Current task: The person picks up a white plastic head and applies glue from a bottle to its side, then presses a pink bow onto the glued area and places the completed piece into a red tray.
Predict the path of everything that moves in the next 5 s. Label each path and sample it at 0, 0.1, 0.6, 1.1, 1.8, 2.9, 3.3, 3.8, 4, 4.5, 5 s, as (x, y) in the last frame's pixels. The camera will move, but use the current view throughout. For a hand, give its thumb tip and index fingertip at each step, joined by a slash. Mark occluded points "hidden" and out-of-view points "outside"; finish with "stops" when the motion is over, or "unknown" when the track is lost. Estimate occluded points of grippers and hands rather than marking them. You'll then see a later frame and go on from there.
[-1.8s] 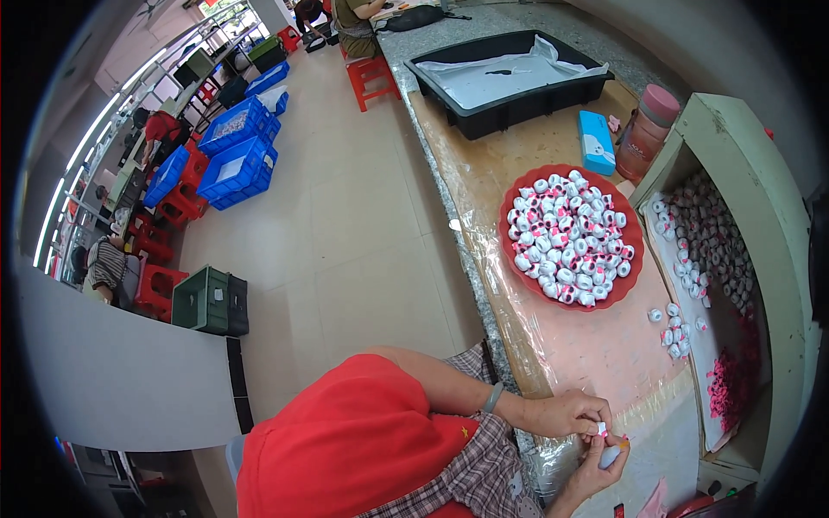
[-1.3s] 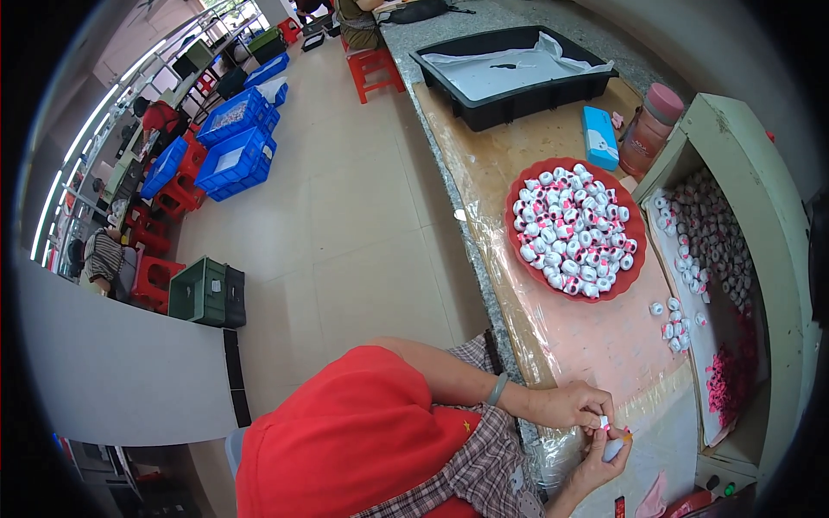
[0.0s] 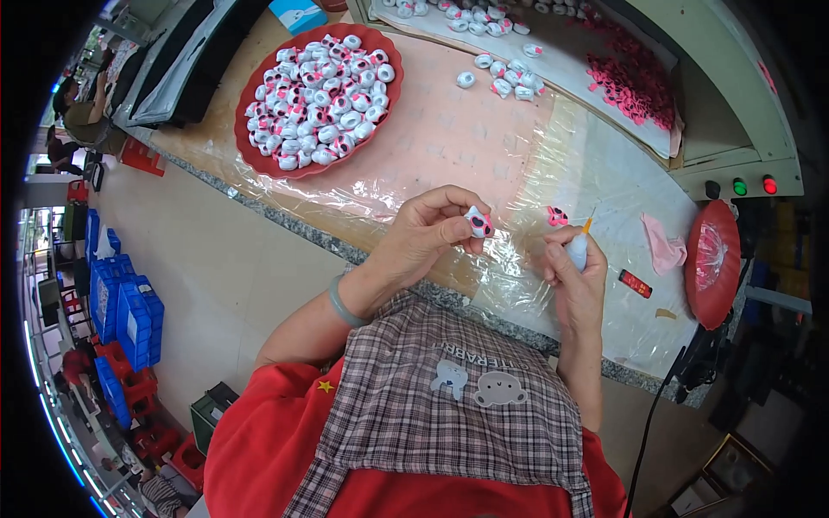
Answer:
glue bottle with orange nozzle: (578, 249) (580, 249) (593, 254) (591, 258) (594, 258) (597, 268) (593, 267) (589, 265) (587, 268) (581, 268) (589, 264)
white plastic cat head: (466, 80) (466, 80) (466, 80) (483, 121) (512, 208) (513, 229) (514, 231) (514, 233) (513, 231) (509, 229) hidden
left hand: (469, 225)/(484, 209) (457, 217)/(469, 197) (330, 100)/(322, 78) (457, 87)/(463, 72) (504, 221)/(521, 193) (507, 242)/(517, 213) unknown
right hand: (550, 244)/(551, 240) (553, 244)/(555, 239) (568, 246)/(569, 242) (565, 249)/(566, 245) (585, 260)/(588, 242) (597, 273)/(621, 235) (589, 273)/(615, 234) (585, 271)/(611, 232) (581, 275)/(612, 236) (577, 274)/(604, 236) (589, 269)/(613, 231)

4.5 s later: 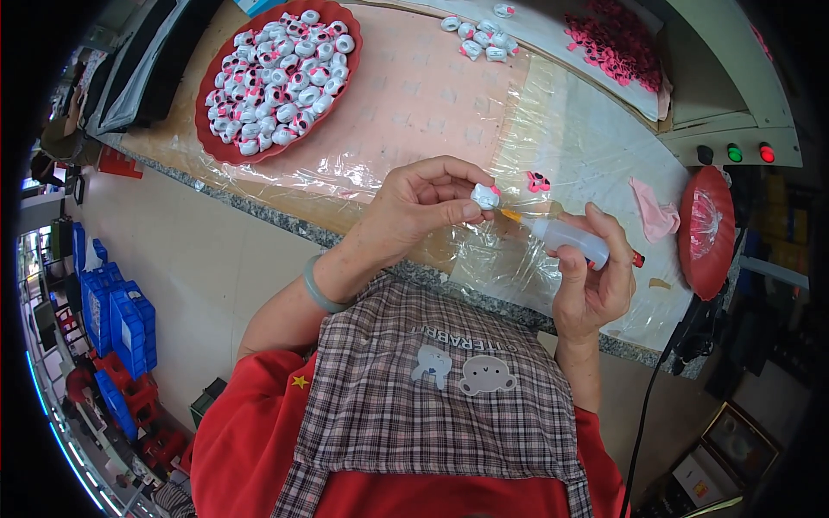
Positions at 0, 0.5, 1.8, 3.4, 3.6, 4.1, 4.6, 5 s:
glue bottle with orange nozzle: (569, 238) (577, 233) (577, 232) (577, 188) (573, 220) (551, 231) (545, 223) (538, 224)
white plastic cat head: (486, 197) hidden (487, 197) (482, 195) (490, 205) (495, 216) stops
tiny pink glasses-shaped bow: (539, 181) (539, 181) (539, 181) (543, 179) (525, 206) (498, 221) stops
right hand: (564, 244)/(593, 202) (578, 239)/(603, 197) (579, 235)/(598, 202) (548, 187)/(552, 178) (533, 216)/(540, 205) (511, 226)/(521, 214) (511, 227)/(525, 210) (510, 221)/(527, 206)

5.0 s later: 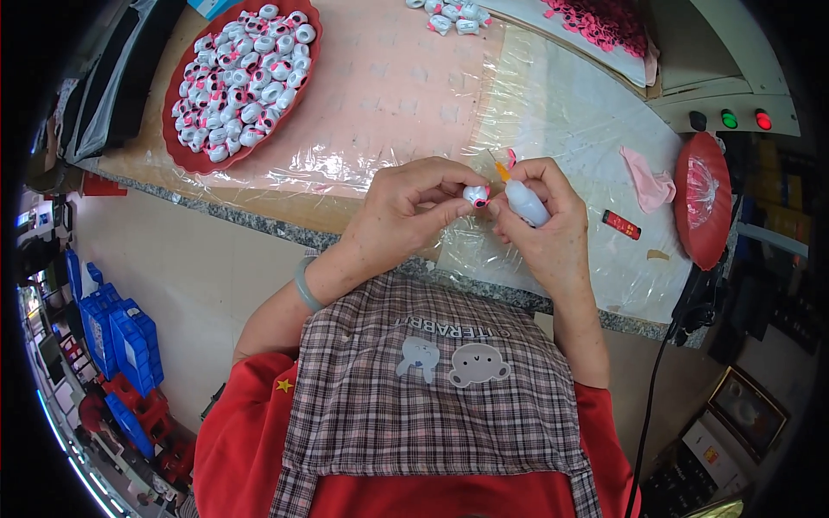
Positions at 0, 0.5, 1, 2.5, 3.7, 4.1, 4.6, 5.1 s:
glue bottle with orange nozzle: (525, 202) (520, 213) (514, 224) (521, 203) (539, 195) (557, 191) (537, 185) (557, 179)
white plastic cat head: (439, 23) (439, 23) (439, 23) (439, 23) (439, 23) (440, 50) (442, 93) (443, 147)
left hand: (470, 207)/(481, 184) (471, 206)/(478, 184) (473, 211)/(481, 184) (461, 198)/(469, 174) (310, 62)/(305, 35) (461, 32)/(459, 24) (451, 69)/(450, 57) (442, 158)/(460, 133)
right hand: (494, 202)/(511, 184) (486, 209)/(505, 193) (489, 213)/(500, 189) (474, 202)/(481, 181) (507, 188)/(506, 179) (527, 179)/(525, 174) (523, 166)/(520, 142) (555, 175)/(560, 146)

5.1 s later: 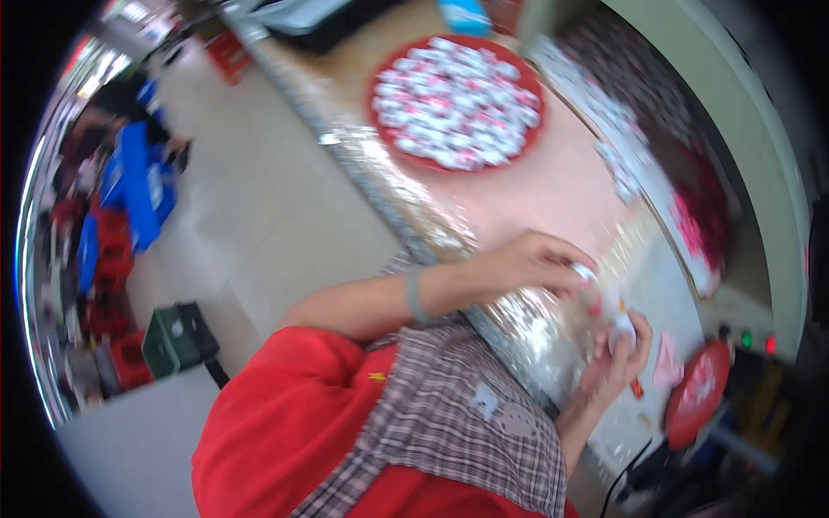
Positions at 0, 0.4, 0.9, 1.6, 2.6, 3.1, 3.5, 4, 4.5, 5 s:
glue bottle with orange nozzle: (623, 333) (637, 353) (629, 370) (623, 368) (623, 369) (619, 364) (629, 366) (622, 364) stops
white plastic cat head: (583, 273) (584, 303) stops
left hand: (577, 280)/(592, 269) (577, 302)/(592, 292) (577, 317)/(590, 301) (574, 314)/(588, 297) (575, 313)/(587, 299) (572, 308)/(585, 294) stops
right hand: (626, 330)/(636, 313) (639, 353)/(659, 334) (630, 376)/(658, 353) (622, 371)/(651, 351) (619, 374)/(651, 355) (616, 366)/(646, 347) (630, 372)/(654, 350) (623, 368)/(649, 347) (621, 369)/(650, 350) (622, 362)/(646, 341)

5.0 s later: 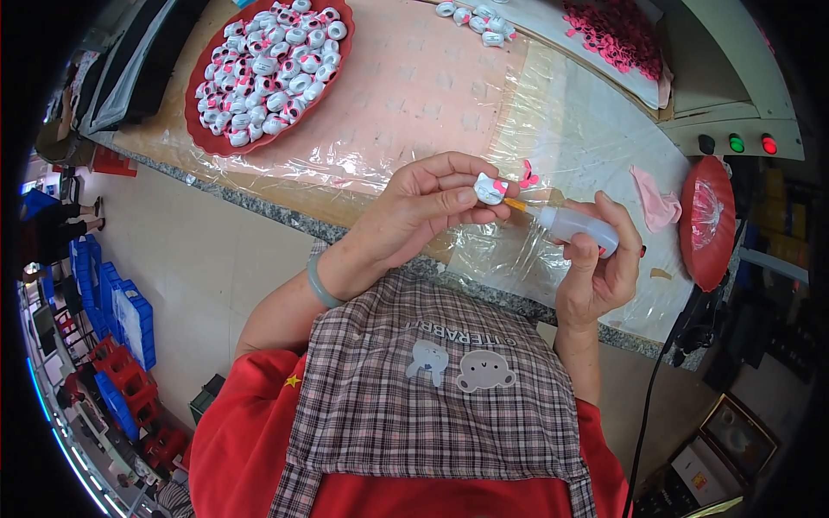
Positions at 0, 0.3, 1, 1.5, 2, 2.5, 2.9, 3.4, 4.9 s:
glue bottle with orange nozzle: (578, 229) (606, 210) (546, 174) (580, 194) (558, 210) (552, 209) (542, 221) (534, 234) (528, 241)
white plastic cat head: (490, 189) (477, 178) (448, 163) (482, 184) (496, 201) (495, 202) (492, 204) (490, 209) (493, 212)
tiny pink glasses-shaped bow: (526, 167) (526, 167) (526, 170) (530, 188) (502, 210) (500, 209) (497, 211) (491, 216) (499, 219)
left hand: (476, 189)/(496, 172) (463, 177)/(482, 160) (432, 164)/(450, 144) (470, 187)/(485, 165) (487, 210)/(499, 184) (488, 211)/(499, 187) (491, 214)/(499, 190) (488, 220)/(495, 194) (486, 225)/(499, 197)
right hand: (576, 232)/(599, 191) (589, 214)/(619, 193) (543, 182)/(533, 159) (540, 198)/(543, 186) (514, 214)/(526, 202) (508, 211)/(521, 202) (500, 217)/(520, 202) (496, 218)/(514, 207) (493, 224)/(511, 210)

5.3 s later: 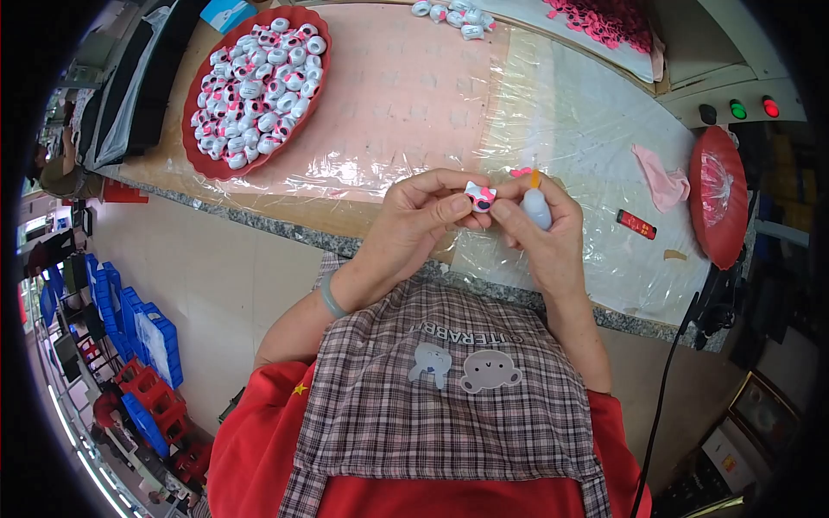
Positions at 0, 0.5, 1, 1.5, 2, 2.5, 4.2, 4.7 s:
glue bottle with orange nozzle: (536, 207) (544, 213) (539, 212) (544, 211) (553, 223) (584, 200) (580, 218) (577, 217)
white plastic cat head: (421, 9) (421, 9) (421, 9) (421, 9) (423, 7) (463, 116) (483, 185) (487, 188)
tiny pink glasses-shaped bow: (481, 203) (478, 182) (478, 200) hidden hidden hidden hidden hidden
left hand: (468, 198)/(482, 180) (450, 175)/(479, 181) (458, 195)/(469, 172) (353, 80)/(364, 49) (418, 16)/(421, 2) (454, 118)/(467, 105) (477, 198)/(487, 165) (476, 197)/(491, 170)
right hand: (498, 205)/(503, 194) (502, 206)/(501, 190) (496, 207)/(511, 195) (507, 206)/(516, 202) (517, 215)/(526, 213) (576, 199)/(581, 177) (574, 227)/(605, 177) (566, 222)/(595, 176)

